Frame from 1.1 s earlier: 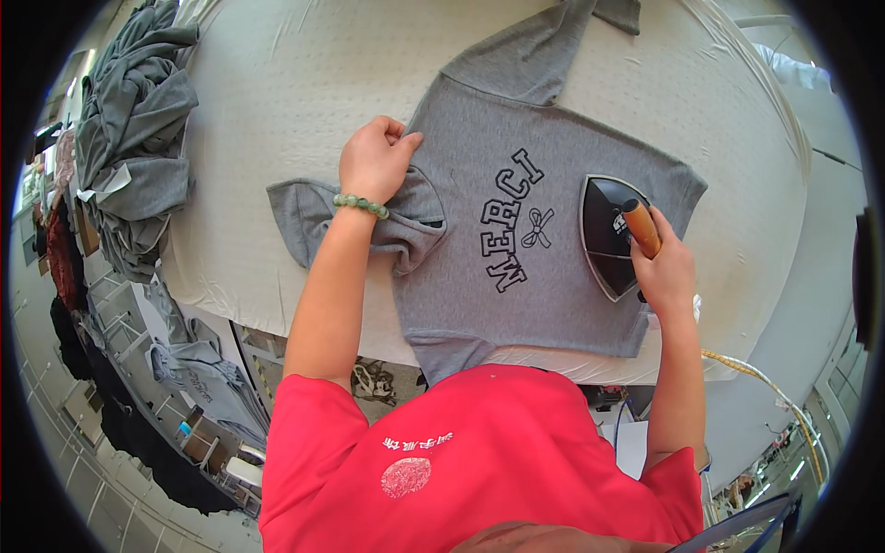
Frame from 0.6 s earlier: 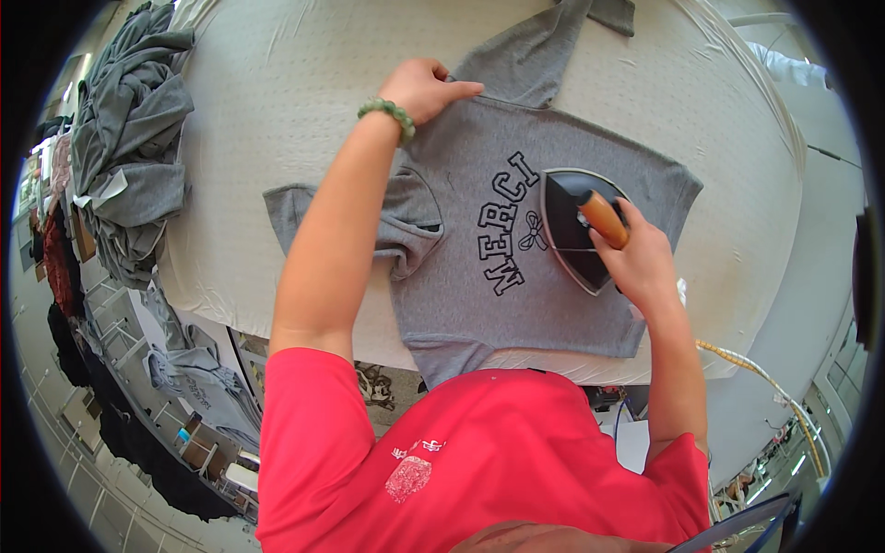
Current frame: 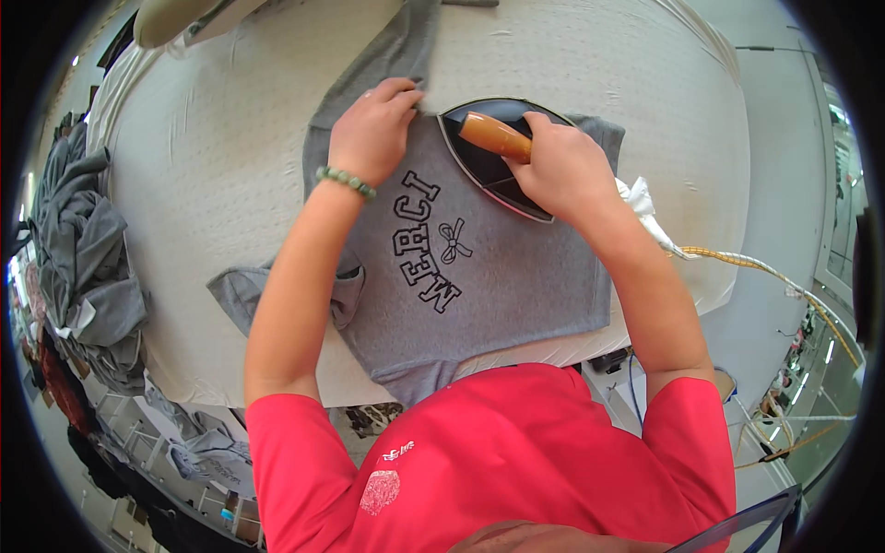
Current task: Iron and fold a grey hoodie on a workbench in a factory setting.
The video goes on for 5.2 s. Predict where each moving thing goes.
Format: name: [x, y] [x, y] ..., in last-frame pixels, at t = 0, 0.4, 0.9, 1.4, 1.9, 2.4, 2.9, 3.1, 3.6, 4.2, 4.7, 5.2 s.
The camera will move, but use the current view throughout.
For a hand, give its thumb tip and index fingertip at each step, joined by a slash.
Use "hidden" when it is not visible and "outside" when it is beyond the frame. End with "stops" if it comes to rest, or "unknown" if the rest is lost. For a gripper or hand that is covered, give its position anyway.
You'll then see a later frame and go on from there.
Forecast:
black iron with wooden handle: [501, 152] [561, 143] [667, 181] [678, 185] [623, 185] [609, 261] [564, 330] [501, 360] [634, 312] [638, 239] [655, 171] [600, 303]
grey MERCI hoodie: [456, 246] [502, 235] [502, 235] [502, 235] [502, 235] [502, 235] [465, 273] [460, 247] [491, 247] stops
left hand: [404, 116]/[418, 96] [464, 199]/[458, 156] [593, 163]/[596, 121] [591, 137]/[593, 115] [594, 317]/[589, 275] [573, 344]/[581, 316] [425, 373]/[427, 363] [433, 370]/[431, 368] [526, 313]/[527, 291] [584, 180]/[583, 139] [596, 285]/[597, 242] [346, 358]/[320, 358]
right hand: [512, 151]/[524, 133] [549, 133]/[565, 129] [676, 169]/[677, 168] [672, 165]/[673, 167] [602, 155]/[603, 144] [613, 243]/[608, 219] [572, 332]/[569, 312] [510, 353]/[513, 338] [630, 306]/[638, 277] [629, 234]/[639, 218] [634, 144]/[643, 145] [609, 317]/[608, 301]

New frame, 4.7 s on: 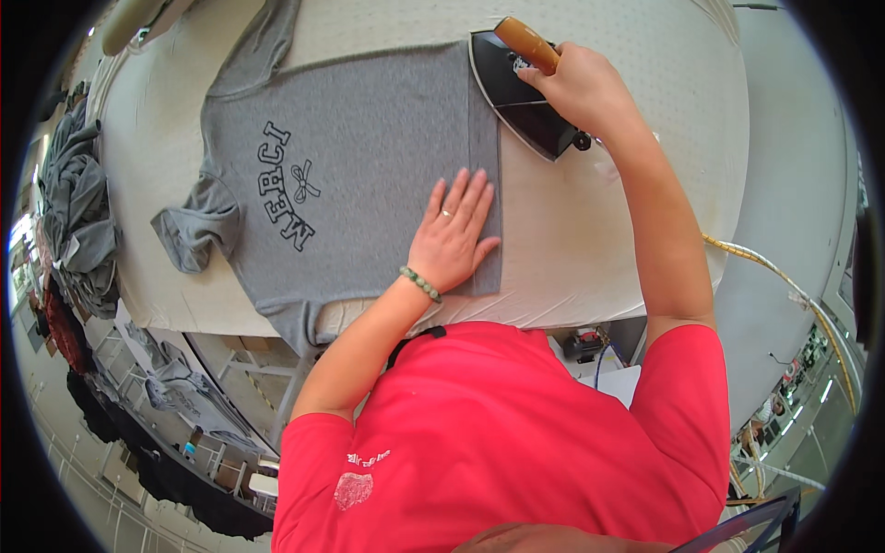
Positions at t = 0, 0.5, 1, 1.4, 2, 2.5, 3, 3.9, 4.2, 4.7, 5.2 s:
black iron with wooden handle: [526, 91] [476, 264] [555, 114] [586, 160] [602, 139] [437, 249] [244, 210] [575, 179] hidden hidden hidden
grey MERCI hoodie: [325, 182] [325, 182] [323, 176] [334, 172] [337, 173] [327, 184] [321, 229] [327, 195] [341, 168] [287, 216] [184, 436]
left hand: [493, 246]/[490, 193] [247, 291]/[230, 289] [266, 286]/[267, 294] [272, 270]/[278, 280] [274, 279]/[281, 287] [249, 274]/[266, 287] [247, 289]/[261, 296] [272, 283]/[286, 291] [265, 281]/[283, 287] [205, 325]/[215, 322] [223, 496]/[220, 504]
right hand: [527, 72]/[552, 77] [491, 283]/[494, 264] [580, 89]/[589, 80] [593, 102]/[602, 61] [626, 123]/[639, 106] [470, 234]/[487, 208] [285, 162]/[314, 143] [213, 208]/[200, 155] [228, 142]/[228, 116] [154, 182]/[148, 153] [143, 440]/[125, 431]

